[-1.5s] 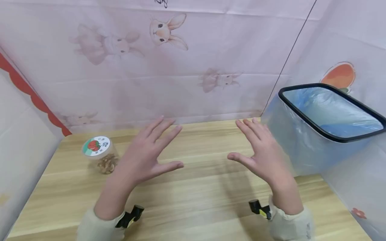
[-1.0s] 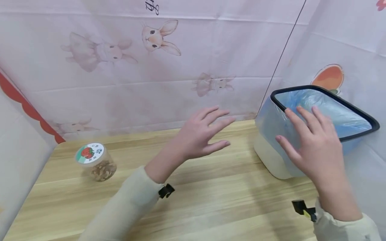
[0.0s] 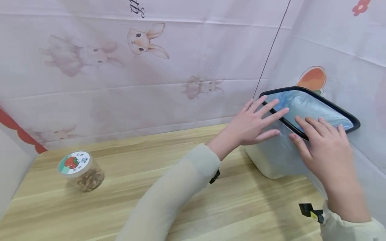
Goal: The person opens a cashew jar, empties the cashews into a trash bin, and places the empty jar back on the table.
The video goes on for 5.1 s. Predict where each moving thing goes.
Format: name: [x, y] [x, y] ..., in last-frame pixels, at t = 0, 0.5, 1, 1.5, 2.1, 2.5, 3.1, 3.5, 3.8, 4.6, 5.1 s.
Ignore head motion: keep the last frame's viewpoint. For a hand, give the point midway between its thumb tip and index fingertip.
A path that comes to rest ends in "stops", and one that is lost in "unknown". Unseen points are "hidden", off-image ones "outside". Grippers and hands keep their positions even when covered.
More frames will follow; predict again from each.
white trash bin with blue liner and black rim: [293, 133] [295, 132] [291, 131] [279, 130] [264, 130] [255, 130] [245, 130] [232, 128] [226, 127] [205, 125] [195, 125]
left hand: [279, 123] [285, 122] [282, 124] [264, 118] [250, 120] [241, 120] [230, 121] [219, 119] [212, 119] [192, 119] [181, 120]
right hand: [290, 127] [291, 132] [289, 132] [282, 133] [270, 135] [260, 134] [249, 134] [239, 132] [232, 132] [211, 131] [201, 129]

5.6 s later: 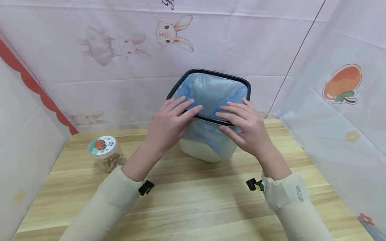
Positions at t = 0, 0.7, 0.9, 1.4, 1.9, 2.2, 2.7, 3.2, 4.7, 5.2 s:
white trash bin with blue liner and black rim: [208, 117] [196, 115] [193, 114] [186, 113] stops
clear plastic cashew jar: [110, 158] [110, 158] [110, 158] [110, 158] [110, 158] [110, 158] [110, 158] [110, 158] [121, 160] [132, 162]
round jar lid with printed label: [102, 145] [102, 145] [102, 145] [102, 145] [102, 145] [102, 145] [102, 145] hidden [111, 149] [122, 151]
left hand: [195, 114] [185, 113] [186, 111] [185, 112] [172, 108] [170, 107] [171, 107] [131, 118] [119, 146] [130, 148]
right hand: [215, 122] [209, 117] [209, 113] [208, 103] [203, 104] [202, 104] [203, 104] [186, 134] [114, 157] [123, 158]

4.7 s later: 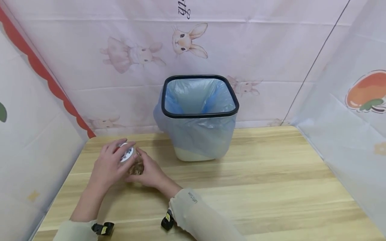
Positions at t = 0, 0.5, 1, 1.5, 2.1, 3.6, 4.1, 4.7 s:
clear plastic cashew jar: [135, 164] [146, 167] [161, 170] [182, 171] [189, 172] [191, 183] [188, 177] [186, 171]
round jar lid with printed label: [126, 153] [136, 156] [148, 159] [166, 159] [173, 163] [173, 175] [171, 168] [171, 164]
left hand: [133, 151] [144, 152] [157, 154] [176, 155] [187, 164] [188, 173] [185, 166] [183, 155]
right hand: [128, 160] [137, 162] [151, 164] [169, 165] [175, 169] [176, 178] [173, 176] [173, 167]

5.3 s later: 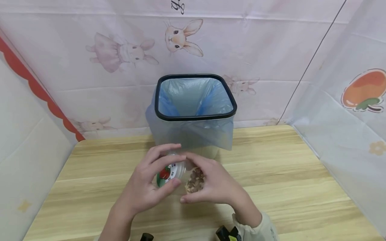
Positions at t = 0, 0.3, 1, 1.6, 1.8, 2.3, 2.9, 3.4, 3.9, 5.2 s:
left hand: [182, 168] [182, 169] [176, 162] [183, 168] [182, 166] [178, 163] [181, 170] [179, 165] [180, 169] [180, 175]

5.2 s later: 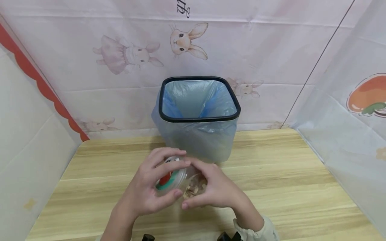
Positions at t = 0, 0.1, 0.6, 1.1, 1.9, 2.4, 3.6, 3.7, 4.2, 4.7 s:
left hand: [184, 176] [184, 177] [184, 171] [182, 171] [180, 168] [180, 166] [181, 167] [182, 168] [185, 178] [183, 170]

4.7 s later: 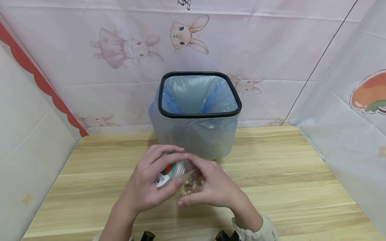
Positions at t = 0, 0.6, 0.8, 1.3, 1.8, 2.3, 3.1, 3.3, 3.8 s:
left hand: [183, 167] [185, 176] [184, 171] [183, 164] [183, 175] [181, 166] [182, 173] [181, 167] [180, 173]

